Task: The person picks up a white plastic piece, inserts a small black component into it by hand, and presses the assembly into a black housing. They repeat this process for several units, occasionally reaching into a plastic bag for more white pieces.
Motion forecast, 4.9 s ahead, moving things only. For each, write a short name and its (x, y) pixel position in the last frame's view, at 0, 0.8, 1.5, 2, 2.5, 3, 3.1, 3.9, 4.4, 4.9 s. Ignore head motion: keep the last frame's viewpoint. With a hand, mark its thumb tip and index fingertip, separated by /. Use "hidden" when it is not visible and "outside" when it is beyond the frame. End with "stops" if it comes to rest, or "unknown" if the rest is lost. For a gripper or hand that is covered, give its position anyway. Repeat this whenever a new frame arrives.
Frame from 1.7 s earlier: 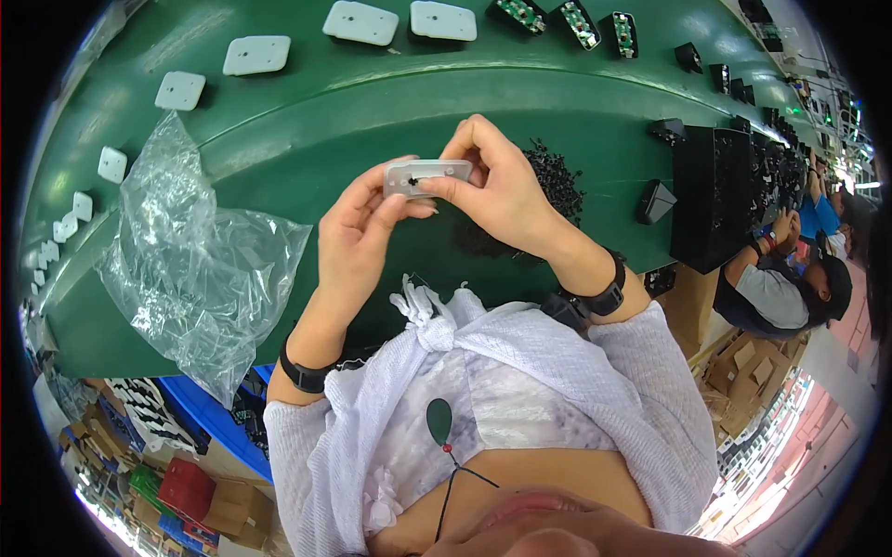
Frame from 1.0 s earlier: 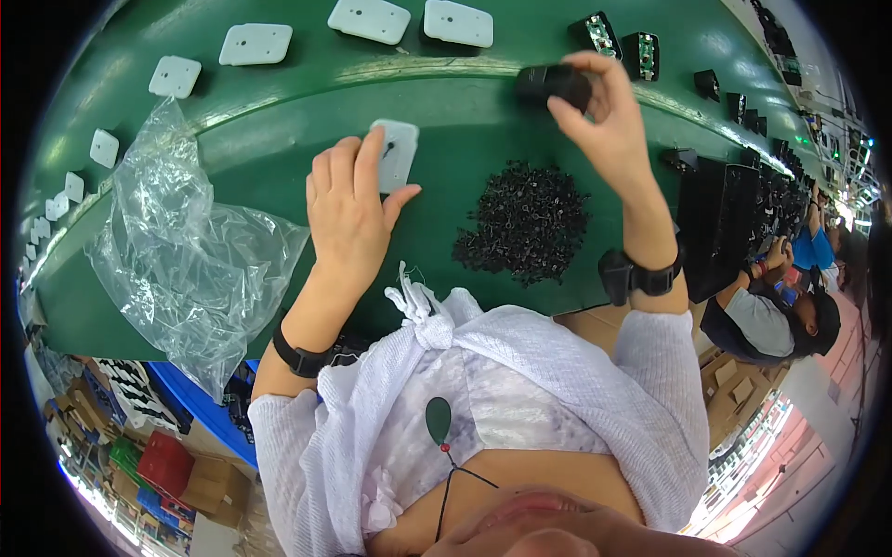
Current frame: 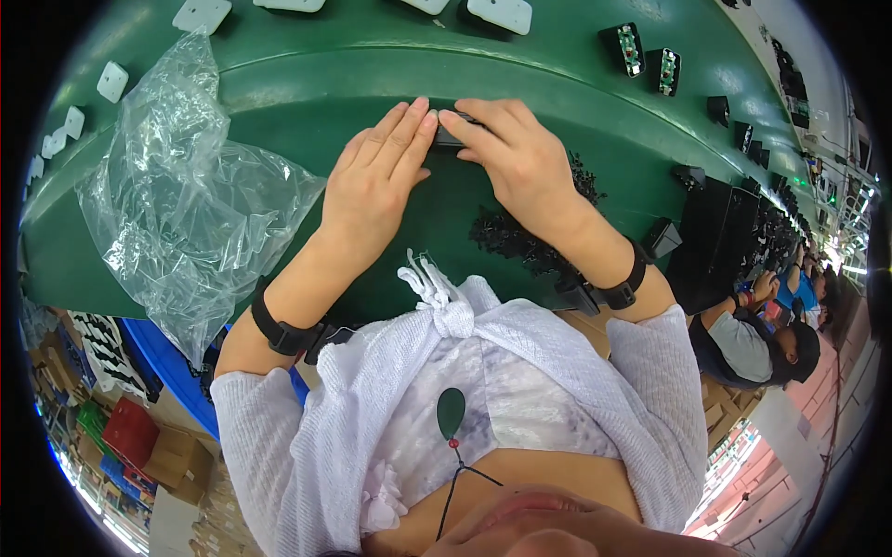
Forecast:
white plastic plate: (471, 93) (548, 54) outside stops
black housing with circuit board: (452, 131) (551, 32) (497, 12) stops
empty clear plastic bag: (192, 202) (192, 202) (204, 193) (277, 240) (295, 277) (295, 147) hidden hidden hidden hidden
white plastic plate: hidden hidden hidden (194, 332) (194, 332) (194, 332) (194, 332) (194, 332) (172, 337) (147, 343)
left hand: (411, 166)/(435, 116) (451, 165)/(438, 107) (203, 223)/(198, 221) (301, 298)/(222, 258) (304, 313)/(271, 275) (311, 150)/(308, 145) (297, 138)/(295, 133) (285, 298)/(292, 286) (206, 293)/(202, 290) (151, 342)/(140, 336)
right hand: (472, 148)/(452, 114) (559, 57)/(567, 8) (353, 161)/(254, 95) (283, 251)/(235, 225) (320, 281)/(284, 286) (328, 262)/(299, 254) (337, 264)/(313, 270) (344, 252)/(323, 266) (329, 275)/(307, 282) (358, 157)/(328, 167)

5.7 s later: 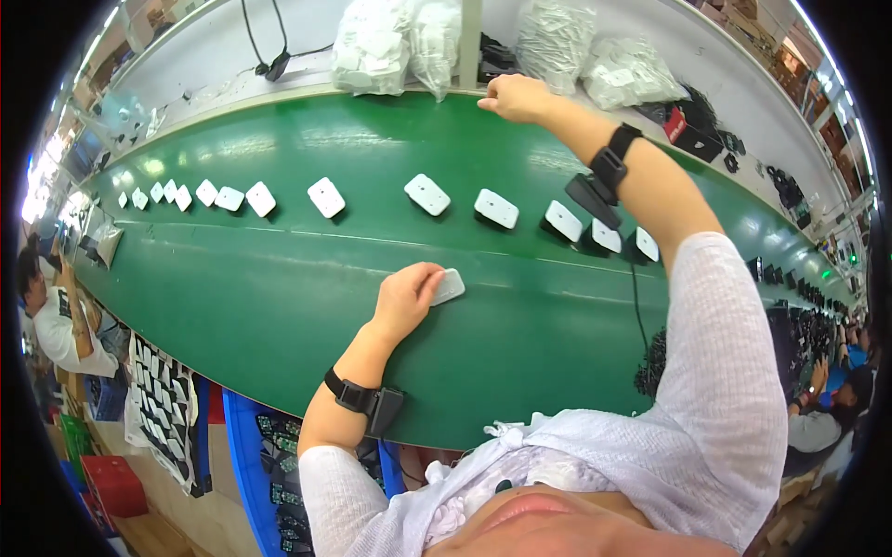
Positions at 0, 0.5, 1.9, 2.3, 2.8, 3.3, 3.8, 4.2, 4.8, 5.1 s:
white plastic plate: (445, 287) (456, 309) (455, 318) stops
clear bag of white plates: (372, 46) (369, 65) (271, 282) (281, 324) (283, 326) (291, 345) (301, 363) (308, 366) (317, 375) (315, 376)
left hand: (438, 273)/(437, 270) (462, 298)/(451, 294) (267, 397)/(292, 317) (323, 374)/(282, 369) (316, 349)/(307, 364) (328, 356)/(320, 375) (345, 390)/(341, 407) (347, 357)/(326, 362) (330, 383)/(316, 358) (339, 427)/(324, 387)
right hand: (478, 105)/(493, 103) (395, 101)/(413, 94) (192, 78)/(201, 110) (367, 275)/(375, 278) (341, 358)/(329, 340) (341, 355)/(341, 346) (335, 314)/(346, 311) (387, 353)/(380, 358) (342, 335)/(327, 317) (362, 300)/(348, 287)

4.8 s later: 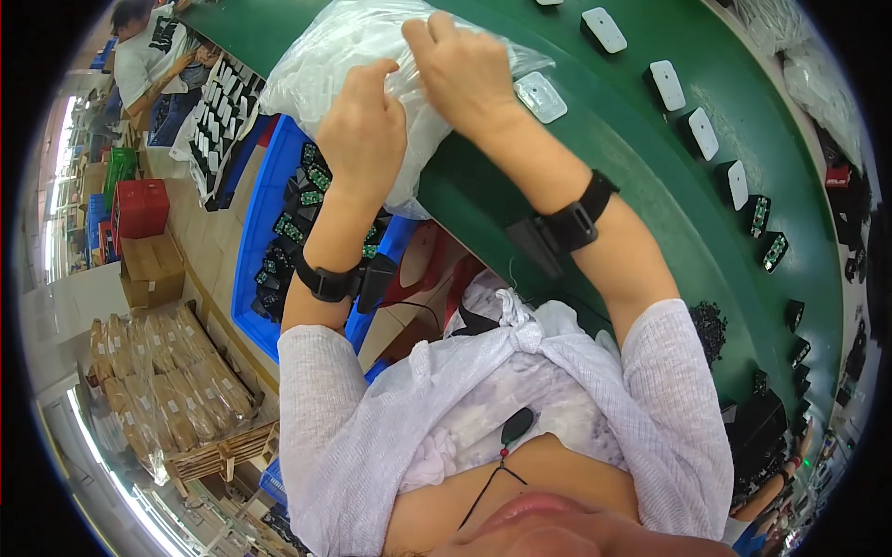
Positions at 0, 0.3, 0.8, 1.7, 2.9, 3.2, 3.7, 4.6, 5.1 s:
white plastic plate: (539, 97) (539, 97) (539, 97) (539, 97) (624, 223) (660, 252) (624, 292) (669, 267) (679, 271)
clear bag of white plates: (376, 86) (375, 89) (397, 91) (402, 98) (412, 97) stops
white plastic plate: hidden hidden hidden hidden (569, 172) (582, 184) stops
left hand: (384, 98)/(384, 65) (368, 146)/(375, 97) (397, 173)/(410, 134) (457, 226)/(469, 199) (557, 219)/(587, 205) (613, 244)/(628, 218) (614, 282)/(613, 276) (654, 259)/(650, 254) (663, 273)/(676, 265)
right hand: (423, 62)/(417, 39) (461, 44)/(453, 28) (498, 34)/(501, 27) (516, 55)/(518, 41) (621, 240)/(634, 197) (642, 258)/(672, 223) (683, 314)/(691, 302) (705, 324)/(710, 323) (686, 285)/(688, 282)

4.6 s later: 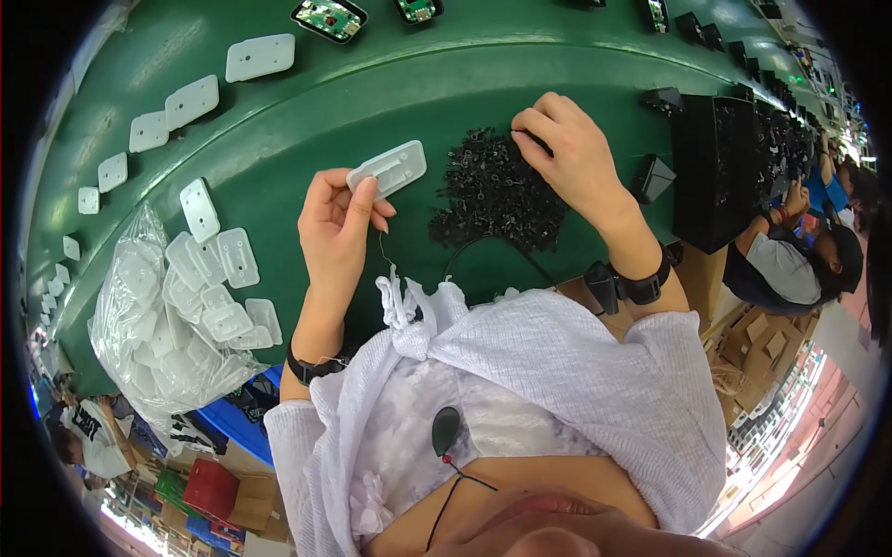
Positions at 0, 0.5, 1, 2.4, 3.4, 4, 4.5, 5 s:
white plastic plate: (386, 170) (389, 173) (388, 164) (380, 163) (358, 164) (362, 160) (344, 180) (351, 148)
black housing with circuit board: (329, 18) (329, 18) (329, 18) (329, 18) (329, 18) (329, 18) (329, 18) (244, 40)
small black component: hidden (381, 177) (376, 179) (362, 173) (348, 172) (354, 169) (336, 177) (346, 146)
left hand: (369, 182)/(365, 179) (381, 189)/(381, 167) (372, 193)/(369, 168) (341, 182)/(356, 174) (327, 179)/(338, 168) (336, 176)/(346, 164) (327, 161)/(323, 144) (366, 184)/(312, 147)
right hand: (525, 130)/(526, 124) (403, 177)/(406, 167) (400, 184)/(402, 178) (415, 173)/(432, 148) (573, 248)/(559, 213) (609, 307)/(614, 265) (605, 215)/(608, 180) (256, 50)/(262, 14)

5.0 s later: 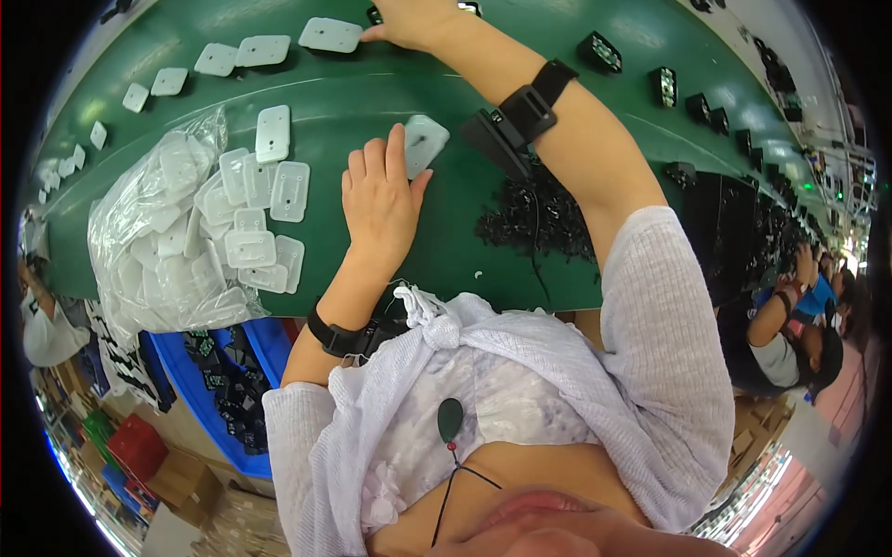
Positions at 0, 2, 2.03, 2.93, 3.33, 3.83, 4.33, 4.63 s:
white plastic plate: (420, 145) (450, 137) (450, 138) (513, 36) hidden hidden hidden hidden
black housing with circuit board: (379, 14) (436, 106) (436, 106) (505, 44) hidden hidden hidden hidden
white plastic plate: (290, 191) (290, 191) (290, 191) (306, 193) (365, 207) (387, 191) (457, 176) (456, 174)
white plastic plate: (259, 180) (259, 180) (259, 180) (280, 166) (345, 171) (378, 167) (368, 188) (368, 188)
small black component: hidden hidden hidden hidden hidden hidden (507, 167) (461, 174)
left hand: (425, 178)/(396, 126) (421, 161)/(432, 155) (422, 161)/(434, 155) (298, 218)/(287, 192) (345, 227)/(344, 196) (373, 208)/(364, 175) (446, 188)/(440, 162) (453, 182)/(459, 169)
right hand: (373, 30)/(389, 3) (436, 138)/(435, 101) (436, 137)/(435, 100) (505, 20)/(491, 10) (564, 118)/(563, 103) (563, 171)/(564, 162) (520, 166)/(521, 157) (473, 179)/(475, 170)

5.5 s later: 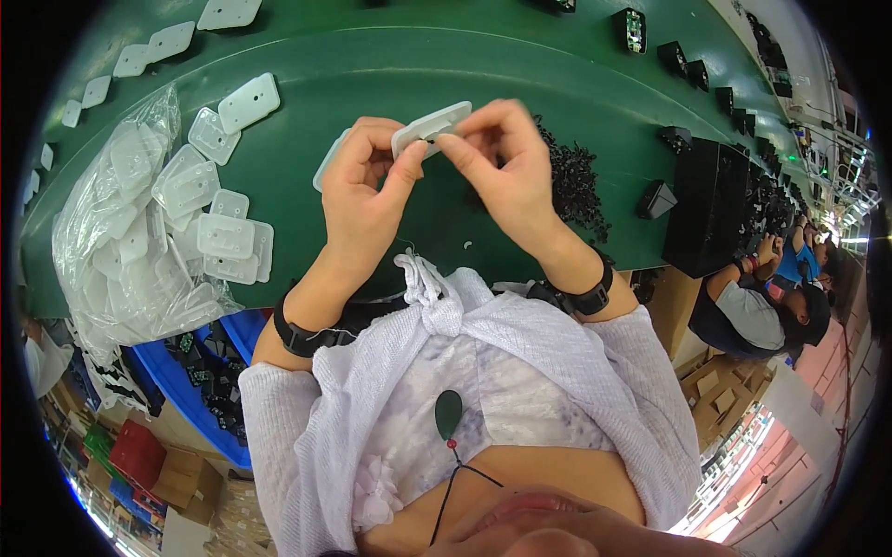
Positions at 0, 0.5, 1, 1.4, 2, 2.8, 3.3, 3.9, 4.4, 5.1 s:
black housing with circuit board: hidden hidden outside outside (417, 94) (416, 99) (389, 50) hidden hidden outside
white plastic plate: (431, 128) (434, 147) (361, 95) (361, 97) (386, 106) (396, 94) (404, 86) outside outside outside
white plastic plate: (248, 103) (248, 103) (248, 103) (248, 103) (248, 103) (248, 103) (248, 103) (248, 103) (255, 97) (405, 158)
small black component: (429, 139) (422, 153) (354, 88) (355, 92) hidden hidden hidden hidden hidden hidden
left hand: (421, 148)/(413, 147) (409, 161)/(411, 156) (341, 69)/(345, 59) (374, 113)/(337, 83) (368, 121)/(382, 68) (383, 130)/(400, 82) (392, 104)/(392, 102) (337, 147)/(304, 110) (284, 100)/(263, 74) (377, 152)/(388, 150)
right hand: (441, 141)/(455, 132) (434, 156)/(455, 136) outside outside (447, 106)/(434, 69) (438, 110)/(421, 71) (401, 84)/(394, 38) outside outside (555, 111)/(550, 98)

